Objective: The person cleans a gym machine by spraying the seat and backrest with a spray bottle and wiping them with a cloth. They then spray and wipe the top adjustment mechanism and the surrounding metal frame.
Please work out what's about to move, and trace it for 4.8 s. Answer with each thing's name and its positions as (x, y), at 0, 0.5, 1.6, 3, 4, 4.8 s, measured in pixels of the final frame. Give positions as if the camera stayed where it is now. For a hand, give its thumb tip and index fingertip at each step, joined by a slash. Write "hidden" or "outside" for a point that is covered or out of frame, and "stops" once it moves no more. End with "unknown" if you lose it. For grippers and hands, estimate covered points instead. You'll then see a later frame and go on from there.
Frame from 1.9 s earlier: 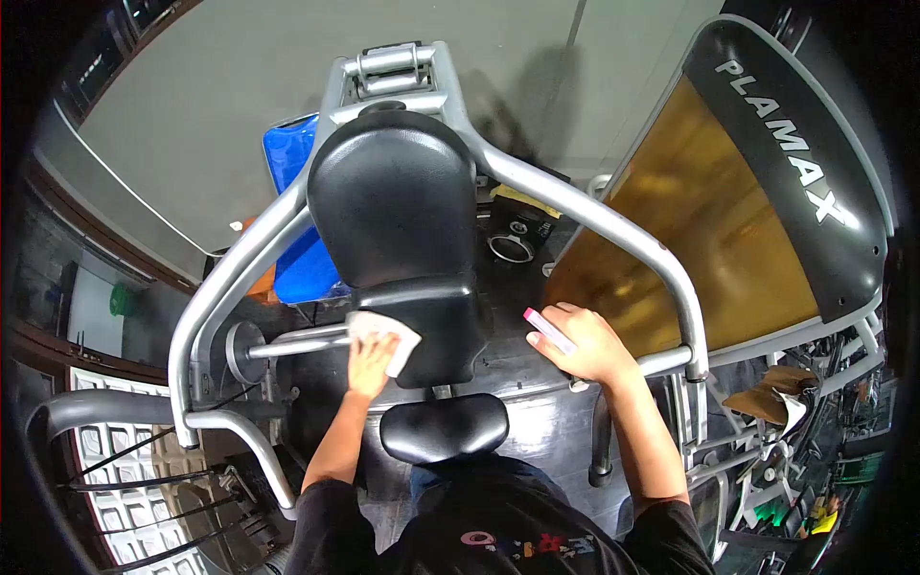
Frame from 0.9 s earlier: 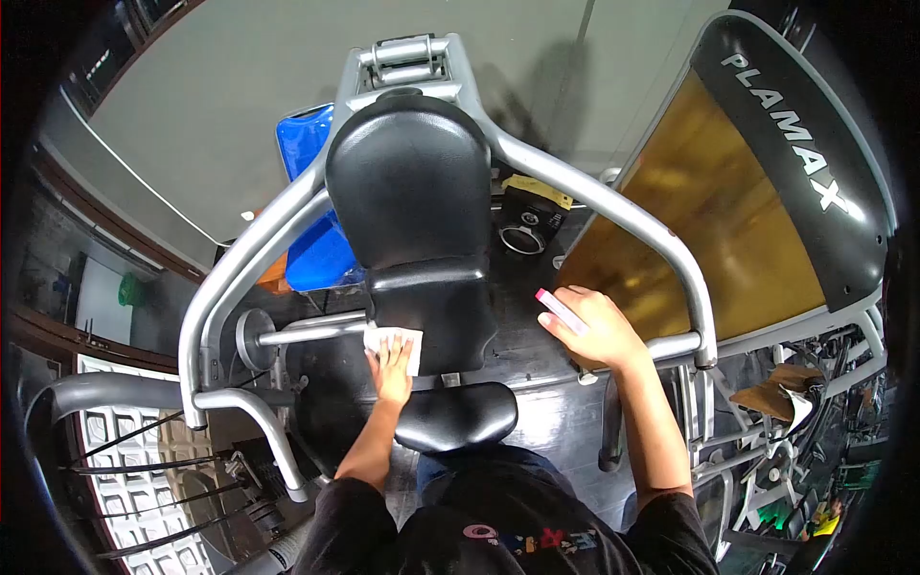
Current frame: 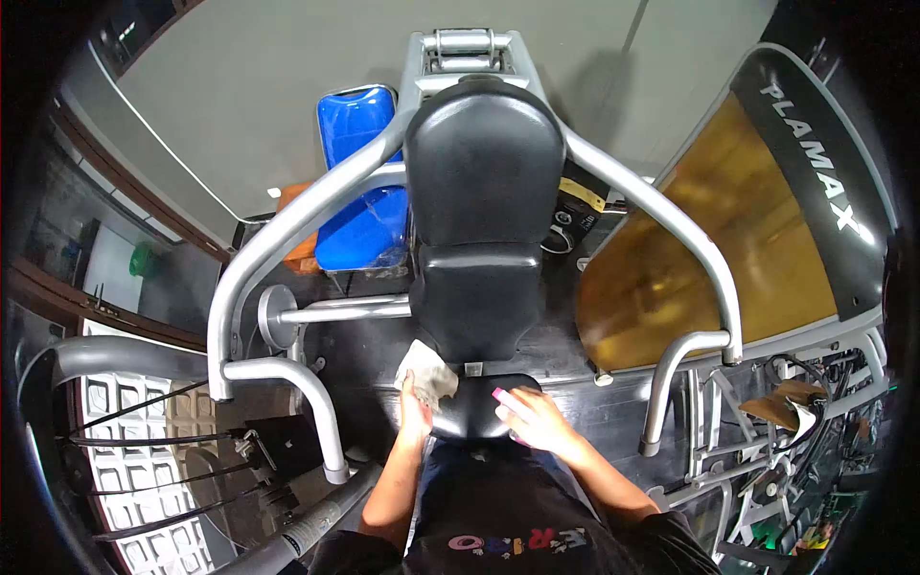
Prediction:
white cleaning cloth: (427, 371) (387, 334) (432, 285) (401, 261) (448, 329) (446, 274)
spray bottle with pink nozzle: (515, 407) (458, 333) (488, 413) (495, 414) (517, 420) (536, 403)
left hand: (407, 369)/(422, 361) (372, 337)/(388, 332) (445, 300)/(441, 281) (407, 265)/(399, 255) (466, 347)/(459, 324) (459, 301)/(455, 267)
right hand: (501, 412)/(503, 400) (443, 335)/(460, 335) (475, 416)/(482, 410) (484, 417)/(486, 409) (505, 425)/(513, 422) (521, 410)/(519, 394)

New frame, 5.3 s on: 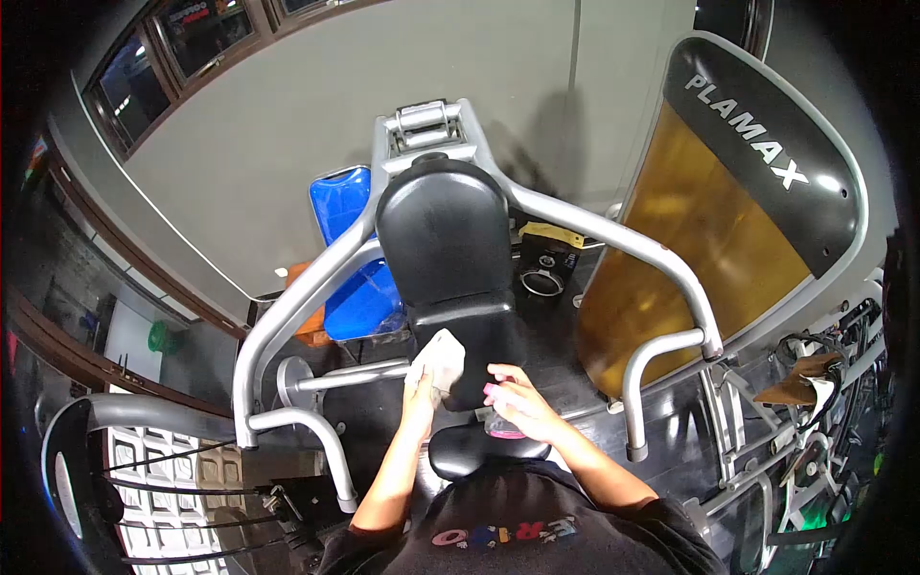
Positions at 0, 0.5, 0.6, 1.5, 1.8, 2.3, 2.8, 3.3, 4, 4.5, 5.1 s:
white cleaning cloth: (440, 359) (457, 386) (455, 393) (504, 372) (474, 372) (474, 375) (529, 376) (536, 419) (500, 322) (520, 356) (511, 369)
spray bottle with pink nozzle: (503, 410) (497, 411) (502, 411) (509, 407) (465, 406) (453, 412) (457, 422) (472, 394) (438, 412) (436, 402) (445, 366)
left hand: (426, 365)/(435, 355) (438, 394)/(461, 378) (440, 397)/(446, 380) (479, 428)/(460, 394) (491, 428)/(460, 396) (480, 421)/(454, 389) (472, 410)/(454, 382) (492, 382)/(479, 382) (453, 407)/(442, 398) (447, 407)/(440, 399) (463, 373)/(455, 365)
right hand: (495, 407)/(484, 389) (486, 406)/(469, 392) (490, 404)/(478, 386) (496, 390)/(498, 368) (442, 439)/(461, 365) (478, 403)/(469, 368) (547, 373)/(528, 370) (557, 405)/(540, 404) (486, 353)/(484, 322) (534, 354)/(530, 346) (512, 374)/(517, 366)

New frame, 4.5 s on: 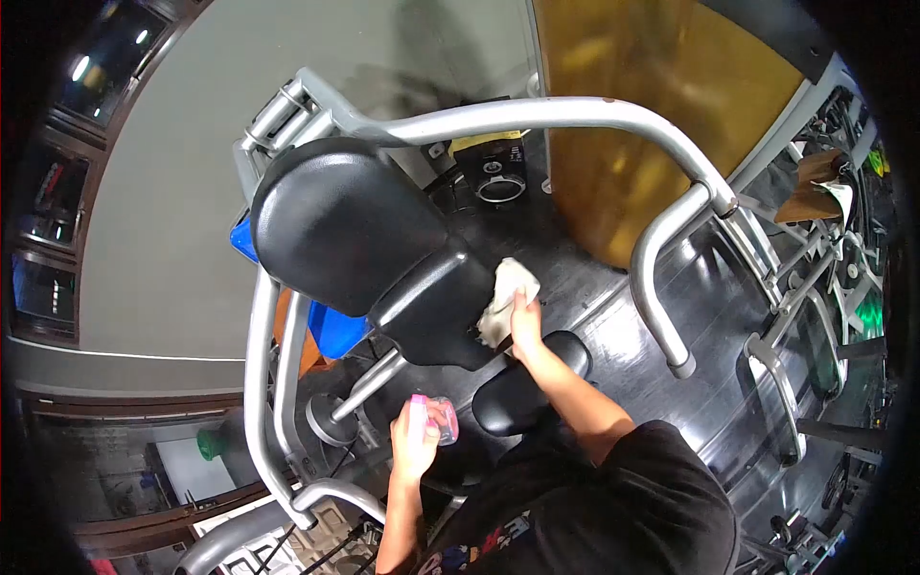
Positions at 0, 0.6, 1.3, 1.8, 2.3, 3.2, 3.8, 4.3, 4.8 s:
white cleaning cloth: (506, 298) (505, 314) (491, 268) (497, 263) (495, 266) (533, 320) (490, 323) (434, 296) (447, 273)
spray bottle with pink nozzle: (430, 420) (415, 381) (416, 356) (408, 351) (407, 348) (417, 346) stops
left hand: (441, 424)/(435, 410) (438, 380)/(428, 371) (433, 368)/(415, 355) (426, 360)/(406, 351) (425, 358)/(404, 350) (430, 349)/(410, 351) stops
right hand: (519, 289)/(512, 280) (508, 319)/(509, 306) (500, 296)/(489, 268) (505, 269)/(499, 255) (503, 274)/(496, 257) (538, 304)/(532, 297) (495, 334)/(484, 322) (451, 307)/(437, 285) (459, 281)/(452, 259)

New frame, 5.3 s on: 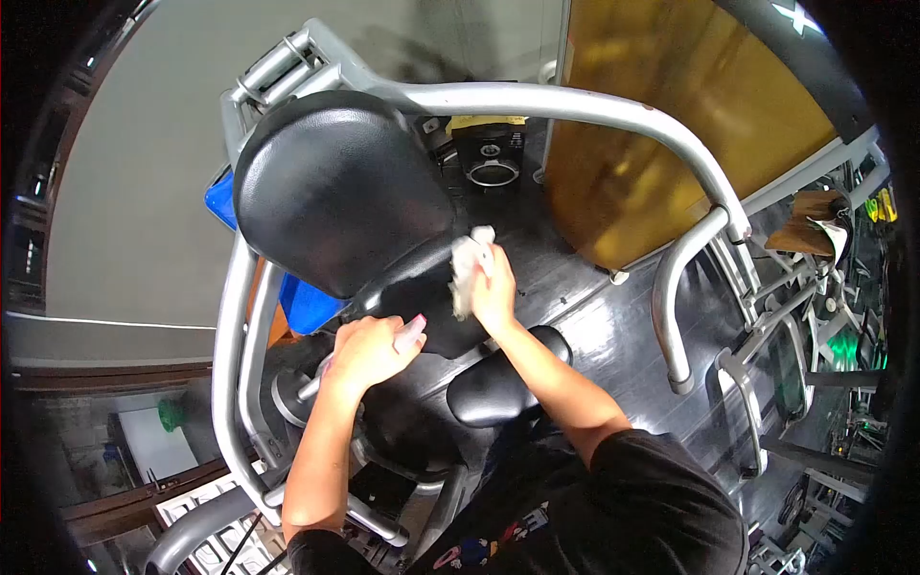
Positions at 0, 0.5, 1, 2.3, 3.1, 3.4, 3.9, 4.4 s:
white cleaning cloth: (470, 266) (494, 305) (460, 292) (508, 252) (558, 357) (567, 382) (539, 410) (548, 418)
spray bottle with pink nozzle: (407, 336) (404, 337) (399, 334) (417, 348) (471, 374) (493, 408) (487, 403) (491, 391)
left hand: (421, 341)/(398, 342) (417, 342)/(395, 343) (412, 339)/(388, 344) (431, 357)/(405, 359) (480, 342)/(484, 344) (485, 389)/(487, 385) (471, 392)/(481, 383) (501, 383)/(496, 383)
right hand: (481, 269)/(480, 247) (498, 311)/(493, 297) (465, 308)/(454, 295) (514, 264)/(512, 253) (562, 351)/(555, 353) (566, 374)/(568, 369) (539, 401)/(538, 400) (551, 412)/(547, 410)

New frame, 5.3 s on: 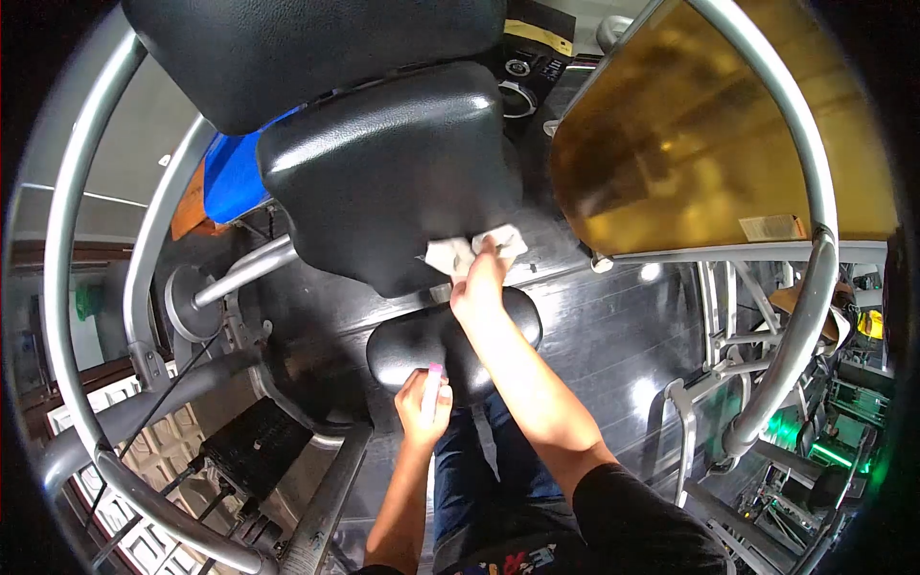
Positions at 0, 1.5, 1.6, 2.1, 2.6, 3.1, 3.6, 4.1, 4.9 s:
white cleaning cloth: (471, 252) (493, 304) (474, 311) (379, 184) (425, 315) (436, 326) (460, 333) (479, 239) (417, 320)
spray bottle with pink nozzle: (431, 394) (390, 392) (389, 394) (389, 412) (382, 409) (376, 398) (388, 383) (399, 388) (368, 392)
left hand: (449, 385)/(442, 382) (403, 380)/(402, 383) (401, 384)/(402, 384) (404, 405)/(400, 400) (398, 401)/(391, 396) (387, 388)/(386, 388) (400, 374)/(392, 381) (414, 382)/(402, 389) (378, 382)/(379, 383)
right hand: (487, 237)/(498, 228) (504, 294)/(508, 280) (488, 295)/(487, 285) (381, 208)/(379, 179) (437, 312)/(430, 294) (440, 317)/(438, 304) (467, 326)/(469, 314) (489, 227)/(511, 216) (435, 319)/(419, 304)

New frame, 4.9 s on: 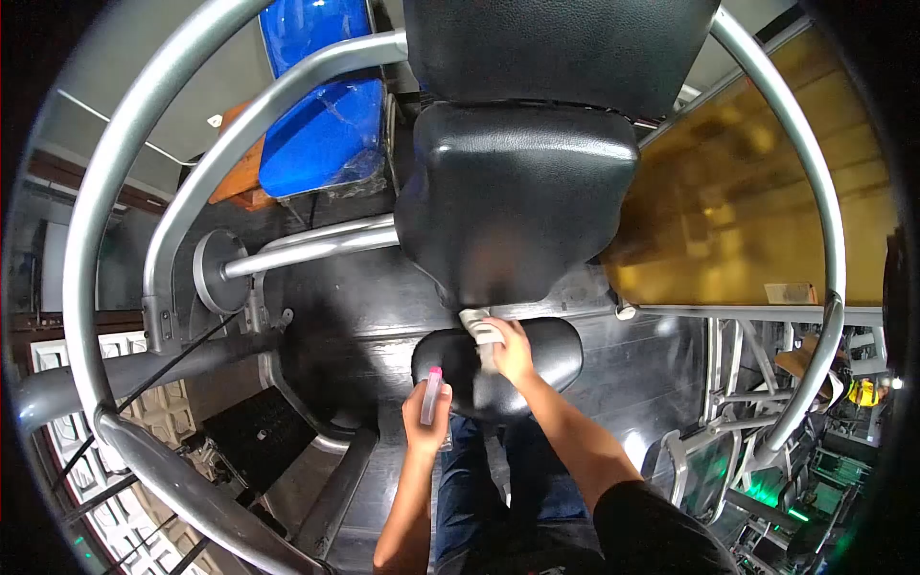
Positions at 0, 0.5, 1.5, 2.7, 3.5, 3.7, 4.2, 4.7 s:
white cleaning cloth: (482, 335) (514, 374) (612, 154) (444, 357) (448, 288) (453, 315) (551, 320) (631, 232)
spray bottle with pink nozzle: (430, 398) (439, 386) (444, 434) (429, 426) (454, 420) (454, 422) (472, 430) (491, 435)
left hand: (445, 389)/(441, 391) (454, 375)/(449, 387) (457, 429)/(458, 433) (443, 424)/(441, 429) (471, 414)/(459, 419) (473, 412)/(460, 417) (490, 424)/(476, 424) (508, 431)/(495, 429)
right hand: (498, 337)/(486, 319) (524, 369)/(525, 357) (597, 170)/(621, 153) (445, 340)/(442, 334) (456, 304)/(440, 296) (462, 325)/(446, 317) (566, 312)/(567, 303) (643, 230)/(643, 221)

